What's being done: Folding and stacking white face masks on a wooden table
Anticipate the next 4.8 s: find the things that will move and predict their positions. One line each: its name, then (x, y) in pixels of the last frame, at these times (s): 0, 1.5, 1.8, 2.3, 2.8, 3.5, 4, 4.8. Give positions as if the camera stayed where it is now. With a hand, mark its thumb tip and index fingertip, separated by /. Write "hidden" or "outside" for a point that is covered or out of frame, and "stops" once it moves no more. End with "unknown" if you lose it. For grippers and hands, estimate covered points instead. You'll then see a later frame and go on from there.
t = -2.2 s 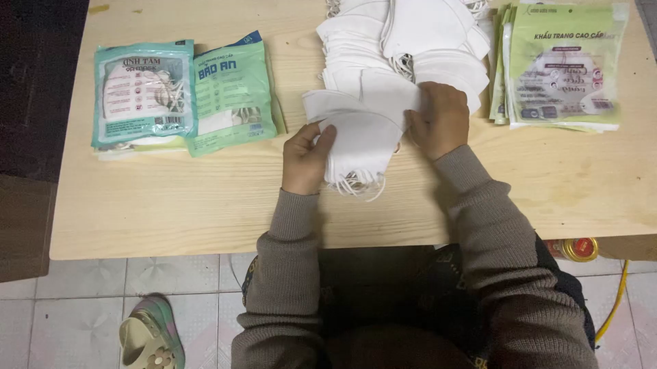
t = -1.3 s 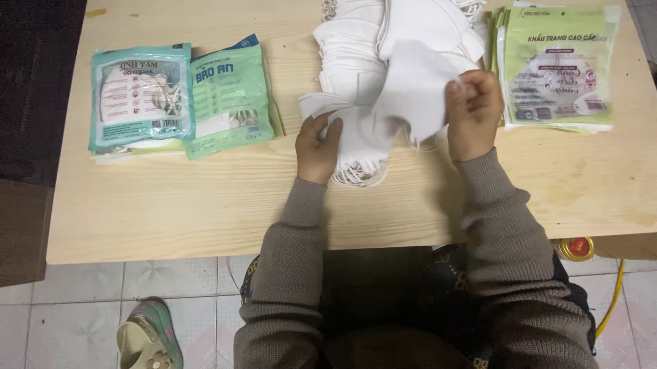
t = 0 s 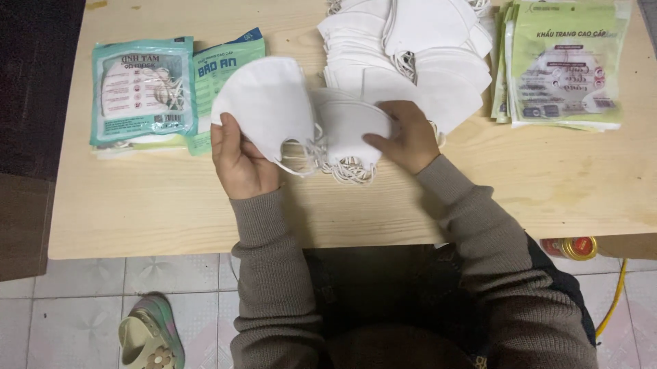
bundle of white face masks: (265, 106) (281, 117) (339, 138) (370, 144) (372, 156) (366, 149) (367, 149) (372, 155)
stack of white face masks: (351, 128) (395, 109) (412, 105) (438, 101) stops
white face mask: hidden hidden hidden (431, 107) (383, 165) hidden hidden hidden
white face mask: hidden hidden hidden hidden hidden (427, 101) (422, 95) (381, 164)
left hand: (223, 116)/(227, 105) (227, 120)/(230, 109) (308, 124)/(311, 110) (346, 135)/(351, 117) (353, 134)/(360, 120) (341, 132)/(341, 116) (341, 133)/(342, 117) (350, 135)/(352, 122)
right hand: (366, 138)/(380, 106) (417, 110)/(424, 79) (423, 110)/(436, 77) (451, 87)/(453, 84) (385, 144)/(387, 134) (424, 113)/(434, 87) (426, 111)/(435, 100) (376, 146)/(377, 142)

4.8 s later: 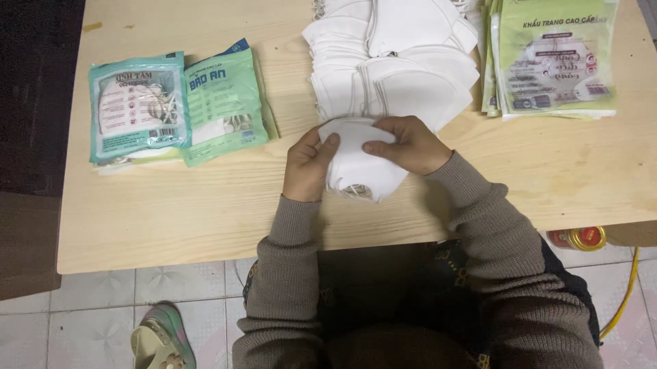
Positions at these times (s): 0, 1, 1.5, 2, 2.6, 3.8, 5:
bundle of white face masks: (358, 154) (365, 154) (342, 143) (361, 156) stops
white face mask: hidden (409, 99) (405, 108) (371, 162) hidden hidden hidden
white face mask: hidden hidden hidden hidden (406, 99) (366, 160) hidden
left hand: (335, 135)/(337, 122) (344, 143)/(346, 127) (318, 135)/(313, 116) (334, 135)/(334, 118) (339, 139)/(340, 120) (330, 133)/(329, 117) (337, 140)/(337, 122)
right hand: (360, 145)/(362, 140) (415, 106)/(421, 73) (416, 107)/(426, 96) (364, 149)/(364, 141) (401, 103)/(417, 68) (369, 140)/(372, 131) (421, 101)/(427, 73)

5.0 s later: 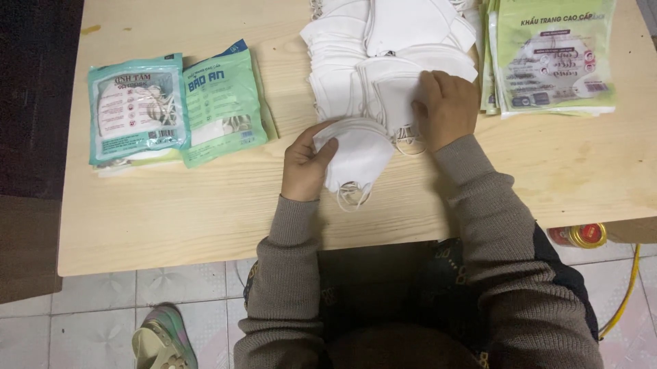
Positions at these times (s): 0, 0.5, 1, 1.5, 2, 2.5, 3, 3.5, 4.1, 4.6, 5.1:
bundle of white face masks: (358, 153) (356, 151) (356, 151) (338, 146) (358, 155) (361, 157) (359, 154) (354, 151) (343, 150) (354, 151) (329, 140)
white face mask: (404, 100) (402, 99) (402, 99) (392, 136) (364, 158) hidden hidden hidden hidden hidden hidden
white face mask: hidden hidden hidden hidden hidden (401, 101) (399, 100) (399, 105) (371, 149) (360, 156) hidden
white face mask: hidden hidden hidden hidden hidden hidden hidden hidden hidden (431, 126) (419, 113)
left hand: (335, 140)/(335, 122) (335, 139)/(330, 119) (333, 138)/(330, 120) (321, 135)/(317, 117) (336, 138)/(331, 120) (339, 144)/(340, 128) (335, 140)/(332, 121) (330, 138)/(326, 120) (325, 136)/(320, 117) (326, 130)/(329, 116) (297, 128)/(288, 110)
right hand: (419, 101)/(424, 73) (417, 103)/(423, 81) (419, 104)/(425, 98) (396, 126)/(397, 120) (362, 139)/(365, 137) (414, 107)/(420, 73) (416, 105)/(423, 85) (413, 104)/(422, 95) (380, 147)/(379, 121) (361, 153)/(364, 129) (416, 117)/(431, 93)

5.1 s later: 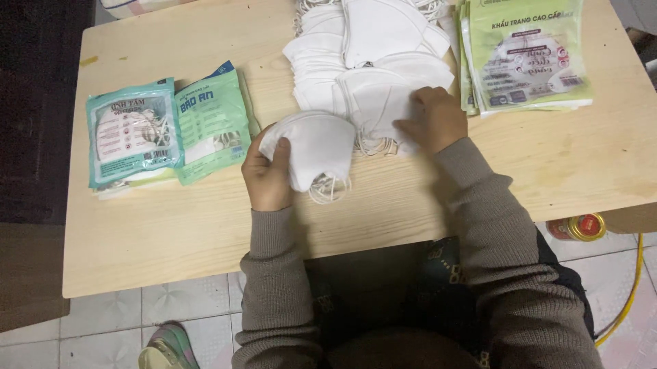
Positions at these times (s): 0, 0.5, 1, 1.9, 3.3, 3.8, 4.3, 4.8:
bundle of white face masks: (315, 150) (333, 154) (334, 164) (323, 201) (337, 166) (343, 164) (339, 160) (349, 173)
white face mask: (402, 118) (402, 120) (387, 107) hidden hidden hidden hidden hidden
left hand: (284, 139)/(275, 124) (304, 143)/(296, 127) (307, 150)/(301, 136) (308, 173)/(304, 162) (284, 151)/(310, 136) (280, 133)/(291, 134) (324, 151)/(327, 146) (345, 168)/(344, 151)
right hand: (400, 122)/(414, 97) (416, 110)/(420, 99) (407, 88)/(406, 86) (344, 195)/(322, 173) (333, 181)/(340, 146) (350, 166)/(355, 141) (356, 160)/(344, 139) (355, 175)/(352, 136)

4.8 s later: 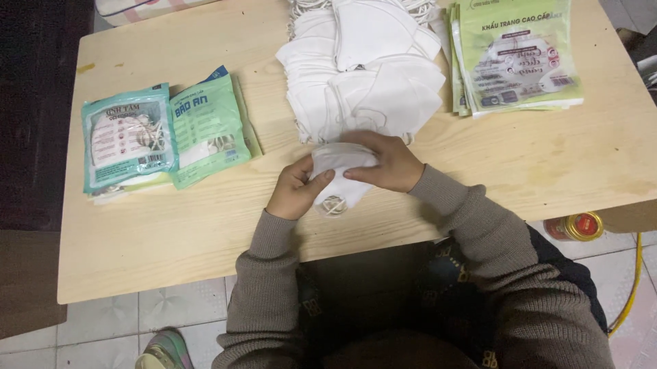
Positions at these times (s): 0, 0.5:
left hand: (337, 170)/(336, 153) (292, 147)/(293, 130)
right hand: (347, 176)/(344, 138) (333, 174)/(339, 152)

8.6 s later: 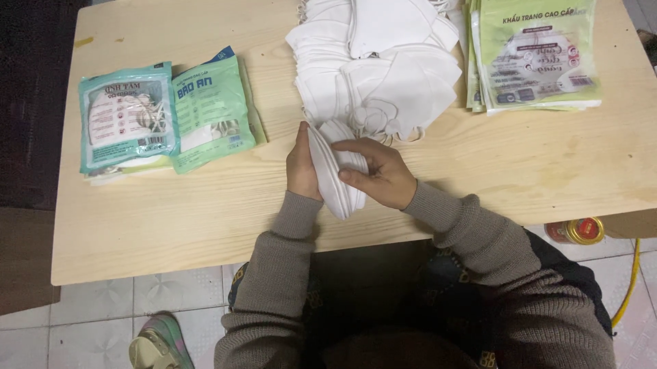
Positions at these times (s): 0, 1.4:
right hand: (340, 173)/(335, 147) (345, 162)/(347, 119)

